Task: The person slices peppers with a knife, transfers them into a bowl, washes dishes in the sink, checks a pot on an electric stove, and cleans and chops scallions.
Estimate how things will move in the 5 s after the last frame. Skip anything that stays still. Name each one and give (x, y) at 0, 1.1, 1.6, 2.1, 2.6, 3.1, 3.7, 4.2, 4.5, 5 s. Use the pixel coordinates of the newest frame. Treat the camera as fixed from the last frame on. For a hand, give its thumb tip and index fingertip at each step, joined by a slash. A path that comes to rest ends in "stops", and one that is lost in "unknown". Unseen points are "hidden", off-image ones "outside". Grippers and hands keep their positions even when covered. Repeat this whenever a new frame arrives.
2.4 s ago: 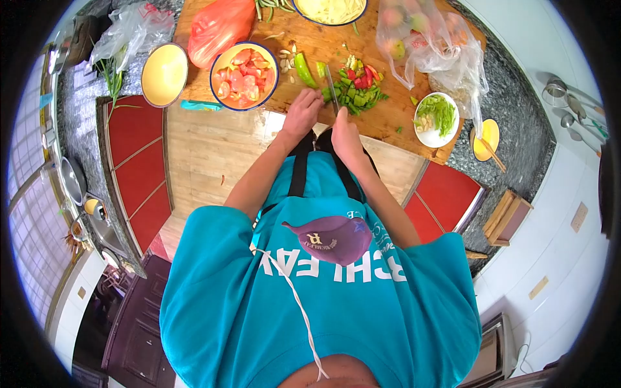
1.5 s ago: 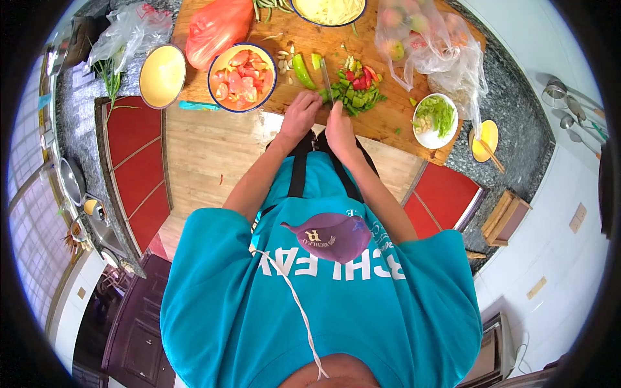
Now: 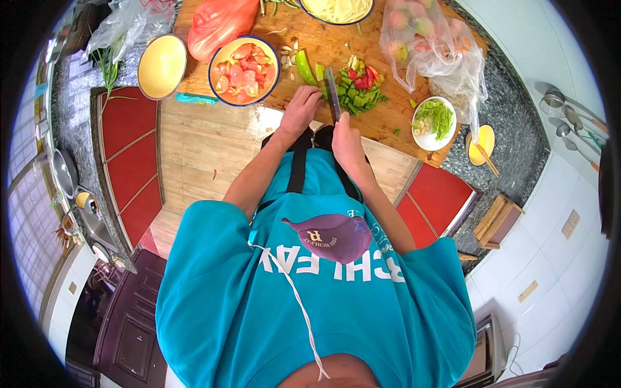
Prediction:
cleaver with black handle: (332, 92) (358, 98) (354, 91) (325, 96) (345, 87) (338, 88) (334, 85) (333, 77) (322, 69) (328, 88)
long green pepper: (305, 68) (305, 68) (306, 64) (298, 82) (328, 92) (330, 91) (327, 93) (326, 92) (324, 94) (322, 96)
short green pepper piece: (323, 93) (342, 68) hidden hidden hidden hidden hidden hidden hidden hidden
left hand: (320, 103)/(320, 93) (344, 71)/(342, 70) (313, 77)/(296, 76) (301, 91)/(288, 88) (320, 102)/(316, 92) (321, 102)/(320, 92) (321, 102)/(319, 94) (320, 103)/(319, 95) (320, 103)/(319, 93) (318, 105)/(315, 101)
right hand: (336, 126)/(342, 120) (361, 133)/(365, 133) (356, 124)/(361, 121) (333, 127)/(338, 125) (350, 117)/(354, 116) (343, 122)/(347, 110) (342, 120)/(345, 114) (339, 113)/(342, 107) (331, 103)/(335, 96) (336, 119)/(341, 115)

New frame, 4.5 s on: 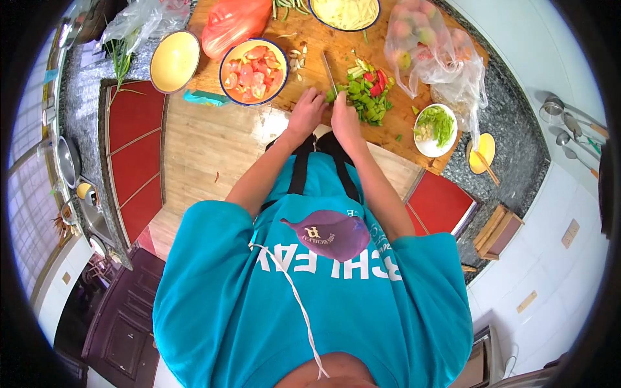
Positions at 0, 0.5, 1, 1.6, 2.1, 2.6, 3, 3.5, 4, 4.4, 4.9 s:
cleaver with black handle: (329, 74) (333, 91) (333, 92) (332, 89) (323, 79) (400, 140) (399, 130) (399, 141) (388, 122) (383, 109) (388, 111)
pile of sliced green peppers: (369, 102) (369, 102) (369, 102) (369, 102) (369, 102) (369, 102) (369, 102) (369, 102) (378, 106) (377, 95) (389, 95)
left hand: (326, 105)/(325, 96) (323, 107)/(320, 103) (321, 109)/(320, 103) (319, 110)/(315, 105) (321, 111)/(318, 109) (336, 106)/(332, 97) (392, 105)/(395, 95) (412, 113)/(418, 104) (355, 93)/(354, 73) (373, 94)/(365, 75) (391, 98)/(387, 84)
right hand: (336, 107)/(340, 99) (340, 121)/(345, 118) (340, 122)/(345, 119) (339, 120)/(345, 119) (328, 111)/(334, 102) (392, 155)/(388, 160) (389, 146)/(386, 151) (391, 156)/(385, 160) (381, 138)/(375, 142) (371, 125)/(366, 130) (378, 122)/(371, 125)

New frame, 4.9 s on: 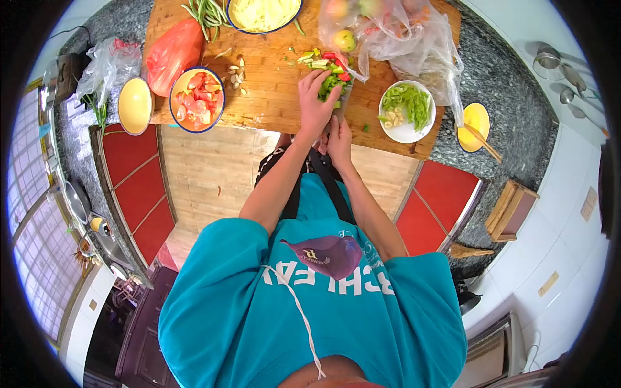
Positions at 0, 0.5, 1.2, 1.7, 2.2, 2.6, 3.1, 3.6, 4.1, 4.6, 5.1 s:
cleaver with black handle: (342, 103) (338, 100) (196, 102) (181, 103) (279, 109) (322, 99) (335, 92) (332, 93) (332, 93) hidden hidden
large yellow enamel bowl: (135, 106) (135, 106) (135, 106) (135, 106) (135, 106) (135, 106) (135, 106) (135, 106) (133, 109) (110, 186) (116, 246)
pile of sliced green peppers: (330, 86) (330, 78) (169, 95) (161, 87) (275, 86) (318, 81) (311, 90) (301, 88) (301, 88) hidden hidden
left hand: (338, 88)/(329, 74) (337, 80)/(328, 66) (176, 95)/(167, 86) (167, 90)/(161, 78) (279, 91)/(277, 74) (319, 81)/(316, 69) (292, 85)/(292, 72) (165, 118)/(177, 115) (142, 123)/(149, 118) (126, 193)/(129, 188) (126, 249)/(128, 245)
right hand: (333, 118)/(326, 122) (327, 115)/(320, 124) (190, 127)/(189, 129) (173, 123)/(172, 129) (260, 121)/(256, 126) (299, 119)/(302, 124) (325, 115)/(327, 123) (309, 97)/(322, 106) (155, 123)/(166, 128) (115, 180)/(121, 175) (116, 237)/(118, 235)

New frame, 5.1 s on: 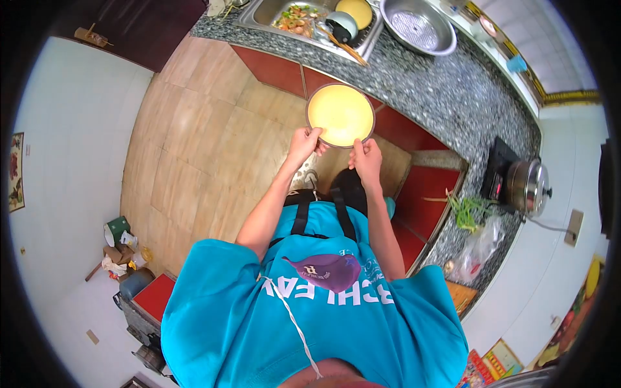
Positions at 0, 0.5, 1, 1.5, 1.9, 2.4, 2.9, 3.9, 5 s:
large yellow enamel bowl: (341, 115) (315, 26) outside outside outside outside outside outside (306, 7)
left hand: (320, 128)/(325, 140) (301, 41)/(309, 48) (295, 10)/(301, 15) (294, 5)/(298, 9) (296, 7)/(298, 11) (294, 10)/(297, 12) (270, 4)/outside (301, 7)/(302, 9) (290, 19)/(291, 20)
right hand: (356, 140)/(358, 148) (336, 35)/(344, 36) (341, 0)/outside outside (320, 9)/(321, 11) (317, 1)/(323, 4) (322, 7)/(321, 12) outside (334, 32)/(329, 37)

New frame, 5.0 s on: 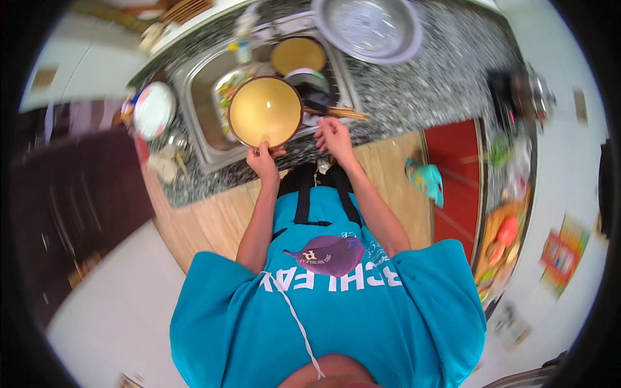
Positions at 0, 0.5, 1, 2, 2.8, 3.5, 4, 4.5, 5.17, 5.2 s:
large yellow enamel bowl: (265, 113) (424, 198) (455, 271) (496, 267) (493, 265) stops
pile of sliced green peppers: hidden (486, 274) (486, 274) (486, 274) (486, 274) (487, 272) (486, 276) (491, 279) (494, 262) (494, 262)
left hand: (265, 140)/(263, 137) (408, 200)/(407, 199) (453, 266)/(448, 266) (492, 270)/(492, 268) (480, 281)/(484, 276) (486, 279)/(489, 273) (489, 283)/(492, 277) (494, 286)/(498, 281) (496, 278)/(500, 275) (496, 280)/(500, 278)
right hand: (321, 120)/(317, 124) (419, 217)/(413, 214) (447, 282)/(444, 278) (487, 272)/(486, 269) (480, 286)/(480, 289) (476, 292)/(475, 291) (477, 292)/(475, 291) (482, 296)/(480, 294) stops

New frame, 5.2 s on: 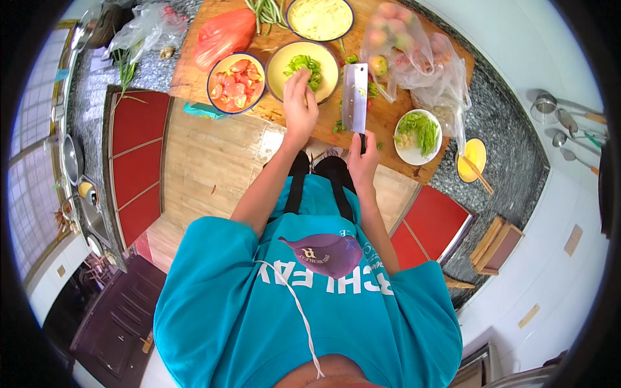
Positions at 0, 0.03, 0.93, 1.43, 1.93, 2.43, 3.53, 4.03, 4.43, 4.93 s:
cleaver with black handle: (355, 99) (359, 101) (391, 114) (388, 111) (386, 116) (374, 123) (326, 81) (339, 80) (374, 105) (383, 151)
red and green pepper pieces: hidden hidden (368, 86) (372, 96) (369, 113) (364, 115) (318, 70) (298, 70) stops
left hand: (307, 88)/(309, 75) (310, 91)/(313, 78) (356, 99)/(358, 81) (360, 104)/(364, 90) (361, 112)/(366, 100) (359, 115)/(360, 98) (318, 72)/(312, 58) (291, 70)/(291, 58) (330, 114)/(338, 108) (358, 106)/(365, 98)
right hand: (356, 137)/(358, 135) (358, 139)/(359, 138) (384, 142)/(381, 142) (382, 139)/(379, 139) (381, 144)/(378, 146) (368, 151)/(365, 151) (324, 116)/(323, 118) (339, 119)/(345, 116) (367, 140)/(367, 139) (374, 179)/(371, 178)

